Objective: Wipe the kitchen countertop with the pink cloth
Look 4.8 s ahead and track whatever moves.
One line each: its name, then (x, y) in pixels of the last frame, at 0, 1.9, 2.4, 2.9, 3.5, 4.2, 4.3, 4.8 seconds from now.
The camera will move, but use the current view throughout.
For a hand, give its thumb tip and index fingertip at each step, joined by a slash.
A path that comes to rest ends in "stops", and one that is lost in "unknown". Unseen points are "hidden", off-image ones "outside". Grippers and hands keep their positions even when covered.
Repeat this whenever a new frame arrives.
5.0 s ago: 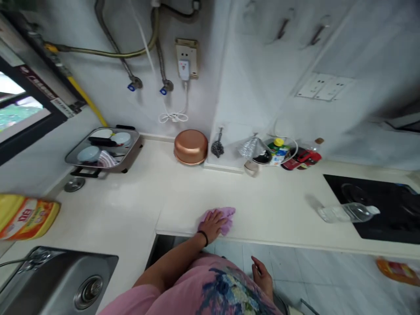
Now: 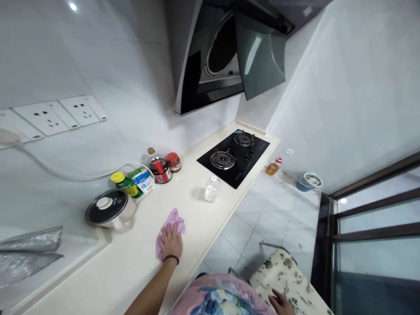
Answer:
pink cloth: (171, 230) (119, 307) (119, 310) (119, 305) (137, 272) (187, 217) stops
clear plastic water bottle: (212, 189) hidden (216, 210) (225, 210) (234, 214) (238, 170) stops
left hand: (176, 235)/(174, 225) (133, 296)/(122, 292) (133, 297)/(122, 294) (131, 293)/(120, 292) (148, 264)/(138, 264) (192, 220)/(190, 212) stops

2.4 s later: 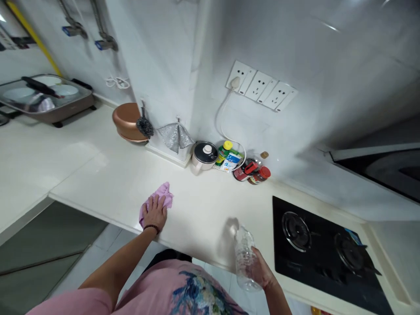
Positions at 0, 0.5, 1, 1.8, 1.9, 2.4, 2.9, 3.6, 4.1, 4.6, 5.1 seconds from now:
pink cloth: (157, 202) (159, 200) (176, 200) (221, 219) (221, 218) (224, 218) (225, 219) (234, 225) (248, 237) (265, 251) (263, 253)
clear plastic water bottle: (247, 258) (252, 271) (254, 287) (310, 268) (310, 266) stops
left hand: (164, 207)/(163, 198) (165, 205)/(164, 195) (183, 206)/(180, 197) (221, 226)/(225, 219) (221, 226)/(225, 219) (222, 227)/(228, 218) (226, 229)/(229, 220) (236, 233)/(241, 225) (235, 230)/(231, 214) (210, 214)/(201, 200) (213, 225)/(212, 213)
right hand: (251, 246)/(243, 256) (259, 266)/(251, 265) (261, 279)/(252, 281) (305, 267)/(319, 277) (305, 265)/(319, 274) (304, 301)/(308, 307) outside (306, 301)/(282, 273) (239, 236)/(245, 223) (260, 254)/(264, 241) (260, 255)/(263, 242)

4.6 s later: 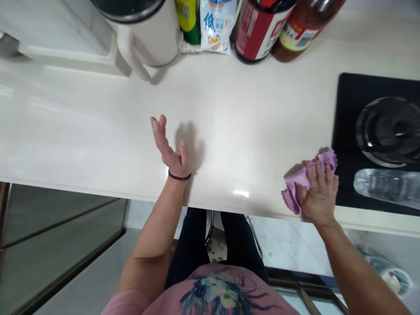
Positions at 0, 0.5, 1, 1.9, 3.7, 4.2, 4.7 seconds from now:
pink cloth: (308, 179) (306, 182) (301, 184) (310, 150) (301, 177) (301, 177) (297, 176)
left hand: (181, 146)/(151, 122) (180, 166)/(162, 142) (170, 179)/(159, 158) (149, 170)/(133, 153) unknown
right hand: (298, 184)/(308, 165) (298, 185)/(306, 168) (304, 188)/(302, 172) (296, 149)/(306, 132) (285, 181)/(292, 159) (285, 181)/(291, 159) (286, 176)/(299, 161)

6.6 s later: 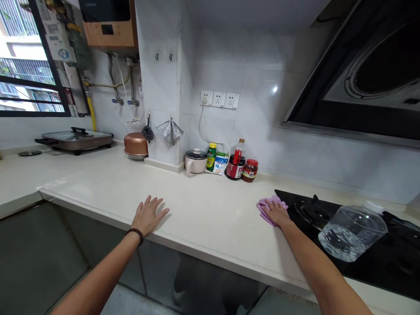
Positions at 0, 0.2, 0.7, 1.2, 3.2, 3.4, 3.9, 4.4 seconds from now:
pink cloth: (271, 209) (264, 209) (193, 209) (261, 237) hidden (280, 227) (284, 258) (188, 230)
right hand: (263, 207)/(266, 201) (253, 205)/(258, 200) (178, 215)/(185, 202) (252, 243)/(250, 226) unknown

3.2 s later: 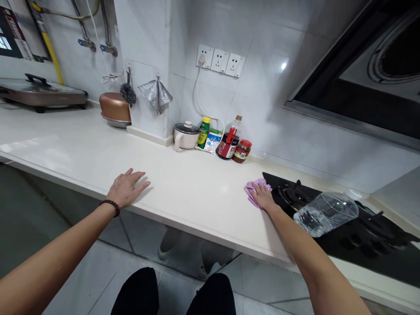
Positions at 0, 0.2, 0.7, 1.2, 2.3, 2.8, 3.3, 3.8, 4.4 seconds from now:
pink cloth: hidden (260, 205) (260, 231) (171, 203) (258, 236) (162, 194) (185, 168) (180, 163) (175, 158)

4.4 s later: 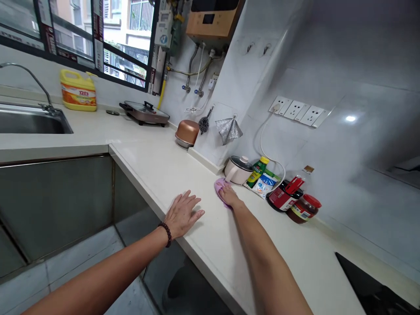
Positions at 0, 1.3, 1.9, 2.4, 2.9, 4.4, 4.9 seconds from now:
pink cloth: (222, 190) (315, 260) (215, 214) outside (287, 279) outside (329, 264)
right hand: (218, 190)/(216, 185) (298, 256)/(293, 254) (207, 222)/(208, 207) outside/(325, 296) (284, 287)/(278, 265) outside/(334, 314) (321, 260)/(320, 254)

